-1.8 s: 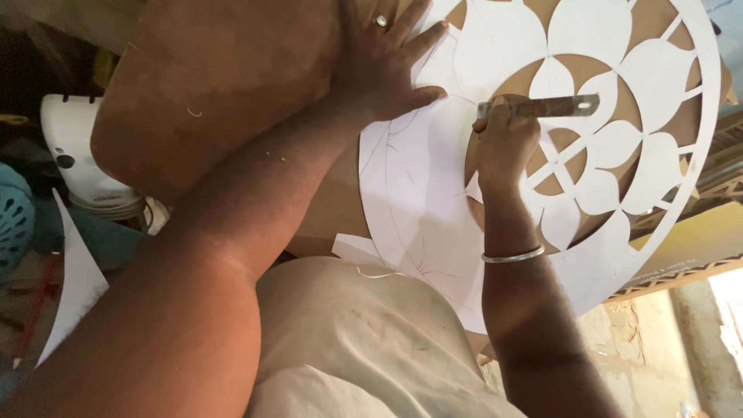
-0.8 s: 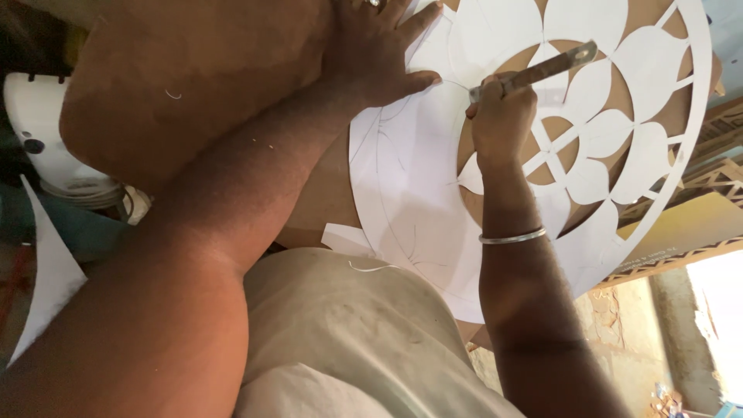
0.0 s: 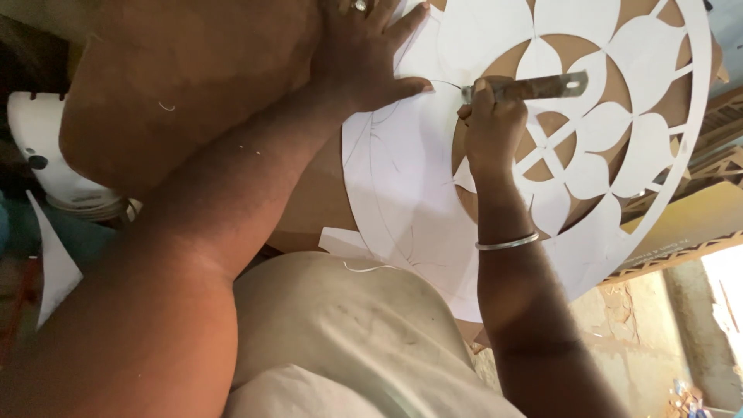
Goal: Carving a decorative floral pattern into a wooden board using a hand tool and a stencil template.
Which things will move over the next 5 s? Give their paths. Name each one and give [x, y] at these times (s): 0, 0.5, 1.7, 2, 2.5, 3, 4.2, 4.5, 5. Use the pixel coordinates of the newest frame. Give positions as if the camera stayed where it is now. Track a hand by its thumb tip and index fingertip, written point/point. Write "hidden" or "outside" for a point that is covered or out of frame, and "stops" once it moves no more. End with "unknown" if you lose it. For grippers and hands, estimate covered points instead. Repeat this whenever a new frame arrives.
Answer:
flat metal craft knife: [525, 88] [512, 85] [526, 111] [525, 95] [522, 65] [537, 51] [514, 142] stops
round white floral paper stencil: [546, 145] [546, 145] [546, 145] [546, 145] [543, 131] [560, 128] [588, 196] stops
left hand: [423, 88]/[417, 4] [423, 98]/[419, 8] [374, 102]/[370, 51] [378, 111]/[368, 45] [371, 140]/[365, 45] [365, 174]/[387, 65] [401, 201]/[422, 112] [401, 189]/[426, 90] [400, 190]/[428, 90]
right hand: [483, 85]/[474, 90] [471, 83]/[464, 83] [509, 90]/[509, 80] [516, 78]/[515, 60] [515, 46]/[517, 28] [533, 27]/[533, 7] [479, 125]/[480, 116] stops

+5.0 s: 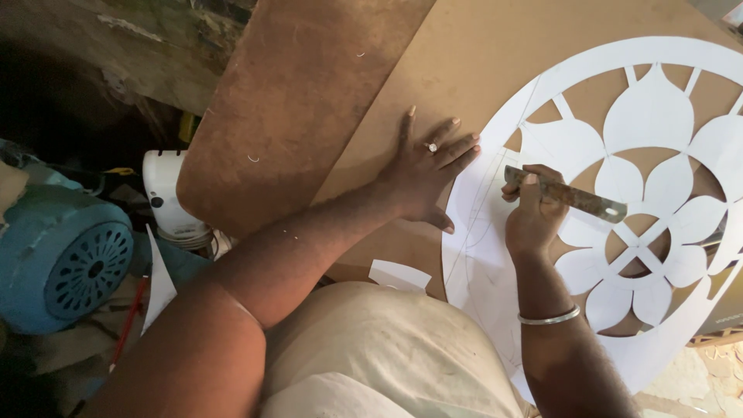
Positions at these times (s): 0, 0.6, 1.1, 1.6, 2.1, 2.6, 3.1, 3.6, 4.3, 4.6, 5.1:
flat metal craft knife: [565, 194] [562, 195] [562, 193] [563, 195] [581, 180] [563, 164] [561, 160] stops
right hand: [530, 178]/[527, 170] [526, 178]/[522, 171] [527, 178]/[523, 171] [527, 178]/[524, 170] [544, 162]/[541, 158] [526, 160]/[519, 158] [524, 156]/[517, 156] stops

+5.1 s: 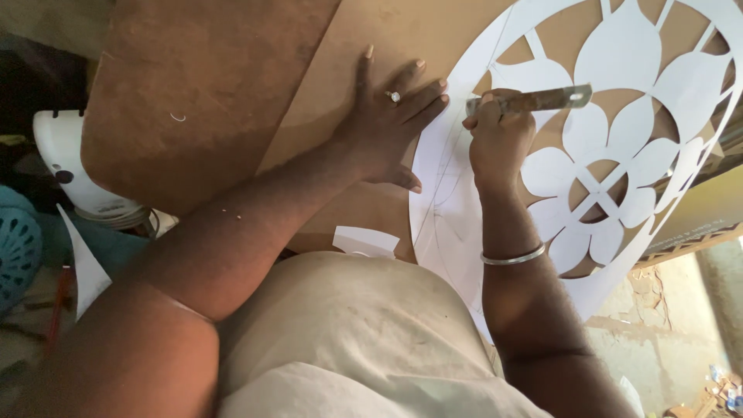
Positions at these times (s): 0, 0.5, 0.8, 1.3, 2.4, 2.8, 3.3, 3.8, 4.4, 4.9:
flat metal craft knife: [529, 101] [527, 92] [523, 91] [514, 97] [498, 117] [495, 126] [491, 133] [486, 142] [486, 154] [530, 174]
left hand: [415, 192]/[442, 96] [414, 192]/[441, 96] [413, 190]/[440, 96] [411, 192]/[436, 96] [413, 193]/[437, 96] [412, 193]/[437, 97] [413, 194]/[437, 97] [414, 191]/[440, 96] [412, 191]/[435, 95] [414, 183]/[421, 108]
right hand: [490, 100]/[481, 100] [488, 98]/[479, 101] [484, 101]/[476, 102] [476, 108]/[468, 108] [461, 125]/[454, 136] [460, 134]/[453, 145] [457, 141]/[450, 152] [454, 152]/[448, 162] [453, 162]/[448, 169] [495, 160]/[494, 150]

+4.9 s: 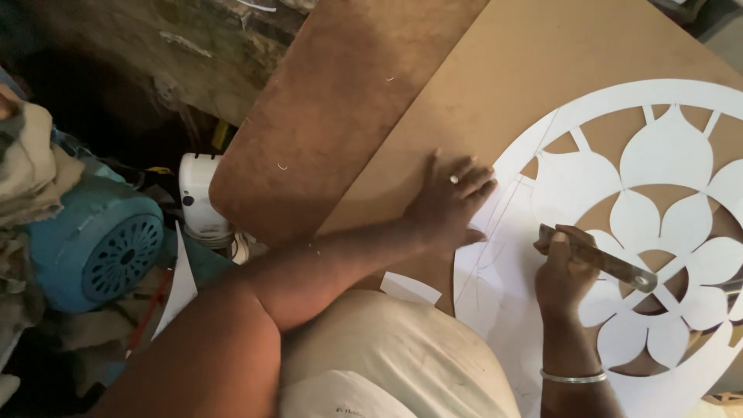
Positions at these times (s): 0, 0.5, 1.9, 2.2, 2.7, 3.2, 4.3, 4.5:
flat metal craft knife: [597, 257] [607, 271] [598, 274] [599, 272] [602, 272] [607, 280] [605, 280] [601, 278]
round white floral paper stencil: [652, 282] [654, 281] [656, 286] [662, 285] [669, 286] [662, 282] [659, 288] [659, 288]
pointed white paper cutout: hidden hidden hidden hidden hidden [529, 258] [502, 280] [496, 290]
left hand: [478, 247]/[492, 183] [505, 219]/[485, 177] [505, 225]/[504, 169] [510, 212]/[518, 157] [523, 185]/[533, 134] [522, 253]/[536, 227] [486, 317]/[516, 282] [463, 337]/[492, 337]
right hand: [560, 238]/[560, 229] [577, 245]/[578, 232] [578, 249]/[578, 231] [582, 246]/[579, 230] [584, 247]/[581, 228] [592, 254]/[593, 233] [590, 254]/[591, 235] [588, 255]/[587, 234]

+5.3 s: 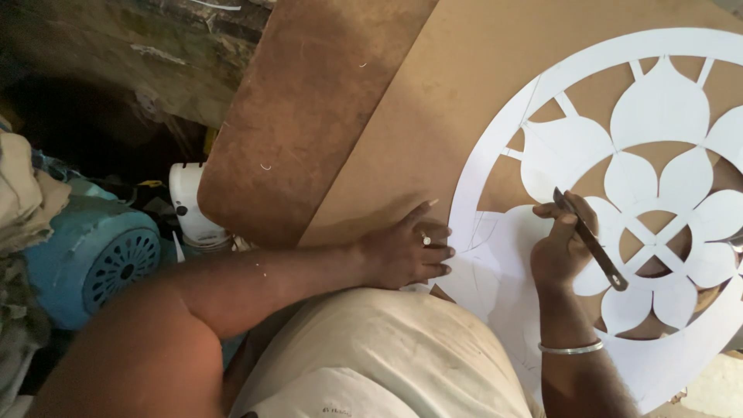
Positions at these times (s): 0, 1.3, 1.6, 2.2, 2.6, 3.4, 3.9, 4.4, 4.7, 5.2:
flat metal craft knife: [590, 240] [587, 239] [600, 246] outside outside outside outside [604, 252] [604, 252] [649, 207]
round white floral paper stencil: [655, 243] [655, 243] [655, 243] [666, 247] [671, 223] [633, 94] [577, 84] [576, 81] [560, 79] [535, 89]
left hand: [423, 288]/[445, 273] [443, 271]/[449, 260] [443, 263]/[473, 223] [452, 265]/[475, 223] [453, 264]/[474, 221] [453, 272]/[470, 232] [456, 276]/[475, 234] [440, 216]/[443, 171] [444, 237]/[446, 182] [469, 274]/[481, 213]
right hand: [570, 216]/[569, 196] [566, 212]/[561, 197] [578, 217]/[573, 200] outside/[736, 385] outside unknown

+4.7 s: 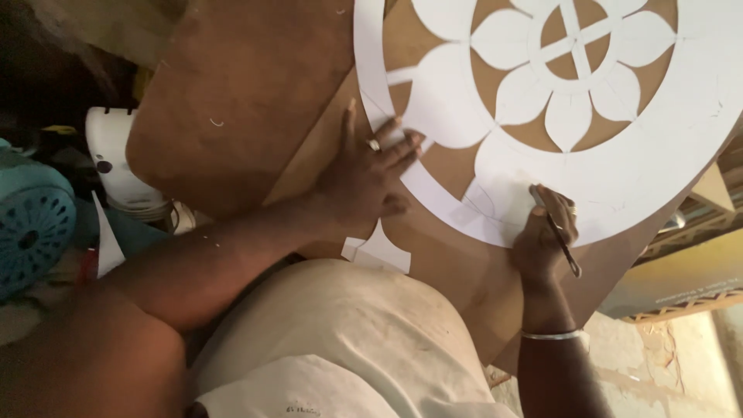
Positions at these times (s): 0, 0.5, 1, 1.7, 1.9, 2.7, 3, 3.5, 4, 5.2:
flat metal craft knife: [556, 231] [599, 192] [522, 178] [519, 161] [517, 159] [517, 178] [529, 157] [507, 147] [496, 145] [478, 220]
round white floral paper stencil: [575, 41] [554, 47] [553, 102] [546, 101] stops
left hand: [409, 205]/[418, 146] [429, 244]/[447, 183] [441, 234]/[458, 183] [440, 232]/[450, 171] [440, 231]/[451, 169] [439, 231]/[449, 171] [438, 230]/[451, 172] [441, 230]/[450, 173] [442, 230]/[450, 173] [442, 221]/[453, 188]
right hand: [543, 208]/[539, 190] [563, 171]/[566, 159] [491, 167]/[484, 166] [486, 161]/[480, 165] [485, 159]/[477, 166] [483, 168]/[473, 175] [488, 155]/[486, 157] [469, 161]/[472, 160] [469, 161]/[471, 159] [456, 213]/[455, 209]

